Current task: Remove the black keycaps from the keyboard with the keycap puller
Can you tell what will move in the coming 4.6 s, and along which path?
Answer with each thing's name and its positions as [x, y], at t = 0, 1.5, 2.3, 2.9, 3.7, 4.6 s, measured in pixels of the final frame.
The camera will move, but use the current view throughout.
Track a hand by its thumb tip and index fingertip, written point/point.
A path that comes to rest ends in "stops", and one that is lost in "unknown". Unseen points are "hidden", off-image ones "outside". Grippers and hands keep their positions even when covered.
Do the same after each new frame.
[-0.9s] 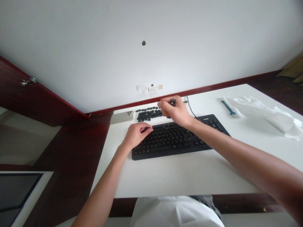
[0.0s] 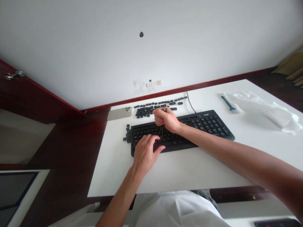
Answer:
wire keycap puller with dark handle: [163, 121] [156, 168] [161, 172] [162, 171] [162, 172] [166, 174]
left hand: [163, 146]/[160, 140] [153, 145]/[156, 148] [171, 145]/[179, 135] [168, 140]/[178, 133] [169, 140]/[178, 133] [169, 140]/[176, 135]
right hand: [152, 112]/[164, 118] [148, 171]/[156, 174] [151, 172]/[155, 176] [150, 172]/[159, 175] [151, 181]/[163, 175] [160, 181]/[169, 176]

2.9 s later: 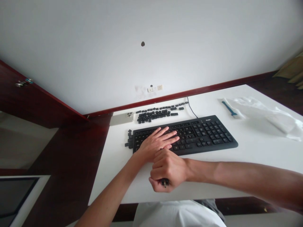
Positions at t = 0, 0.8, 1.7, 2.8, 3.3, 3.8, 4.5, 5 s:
wire keycap puller with dark handle: [164, 179] [164, 179] [168, 182] [180, 123] [165, 183] [163, 176] stops
black keycap: hidden hidden hidden [153, 134] [154, 129] [154, 121] stops
left hand: [170, 146]/[180, 139] [170, 146]/[180, 139] [171, 146]/[178, 140] [158, 137]/[156, 139] [156, 132]/[161, 127] [157, 123]/[156, 121] stops
right hand: [152, 179]/[161, 183] [153, 189]/[165, 183] [162, 190]/[172, 184] [176, 112]/[186, 128] outside/[165, 225] [160, 220]/[163, 210] [153, 221]/[159, 209] [152, 221]/[160, 209]

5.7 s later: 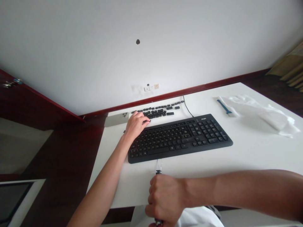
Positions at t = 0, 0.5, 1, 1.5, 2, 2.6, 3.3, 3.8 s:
wire keycap puller with dark handle: [159, 176] [159, 201] [169, 124] [167, 126] [167, 126] [167, 129] [157, 171] [160, 182]
left hand: [149, 122]/[149, 121] [150, 122]/[150, 121] [164, 153]/[161, 145] [165, 151]/[163, 153] [164, 151]/[161, 145] [164, 150]/[159, 144] unknown
right hand: outside/[157, 212] [147, 220]/[159, 208] [167, 103]/[174, 113] [163, 107]/[170, 116] [164, 107]/[171, 115] [163, 109]/[169, 118] [152, 178]/[161, 176] [152, 189]/[157, 188]

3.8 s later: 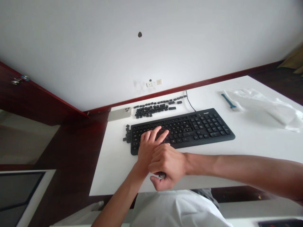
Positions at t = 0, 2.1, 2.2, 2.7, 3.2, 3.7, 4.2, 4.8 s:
wire keycap puller with dark handle: [161, 172] [177, 152] [187, 135] [171, 165] [169, 162] stops
black keycap: hidden hidden hidden [150, 126] [152, 118] [156, 113] [154, 115] [154, 115]
right hand: [153, 178]/[158, 177] [158, 150]/[171, 159] [168, 129]/[182, 144] [155, 196]/[158, 189] [153, 195]/[157, 183] stops

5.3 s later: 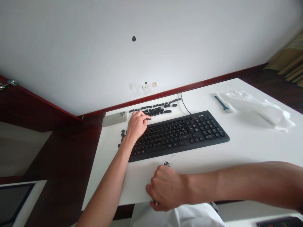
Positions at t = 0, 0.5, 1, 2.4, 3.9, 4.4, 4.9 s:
wire keycap puller with dark handle: [166, 166] [169, 117] [166, 123] [157, 170] [162, 187] [172, 133] [162, 160]
left hand: [144, 118]/[151, 118] [153, 132]/[154, 133] [168, 153]/[163, 141] [160, 149]/[161, 146] [172, 142]/[178, 135] [165, 135]/[165, 134] unknown
right hand: [151, 207]/[156, 191] [162, 96]/[171, 103] [159, 107]/[167, 111] [152, 175]/[158, 175] [151, 186]/[160, 188] [157, 131]/[172, 141] [152, 159]/[162, 161]

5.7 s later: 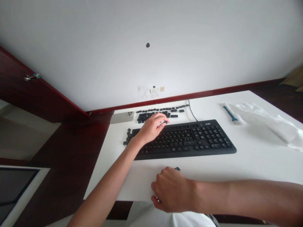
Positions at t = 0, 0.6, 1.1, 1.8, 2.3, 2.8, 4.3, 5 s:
wire keycap puller with dark handle: [173, 175] [174, 173] [174, 173] [173, 173] [174, 173] [163, 188] [182, 128] [182, 129]
black keycap: [165, 122] [161, 120] [159, 120] [158, 120] stops
left hand: [165, 123]/[169, 123] [163, 123]/[164, 121] [162, 122]/[162, 119] [161, 122]/[161, 120] [161, 121]/[161, 120] [161, 120]/[162, 121] [174, 152]/[171, 145] [174, 153]/[171, 144]
right hand: [154, 200]/[162, 193] [154, 200]/[163, 194] [154, 199]/[162, 192] [154, 199]/[162, 192] [154, 198]/[162, 192] [154, 202]/[162, 194] [182, 111]/[187, 122] [183, 109]/[189, 121]

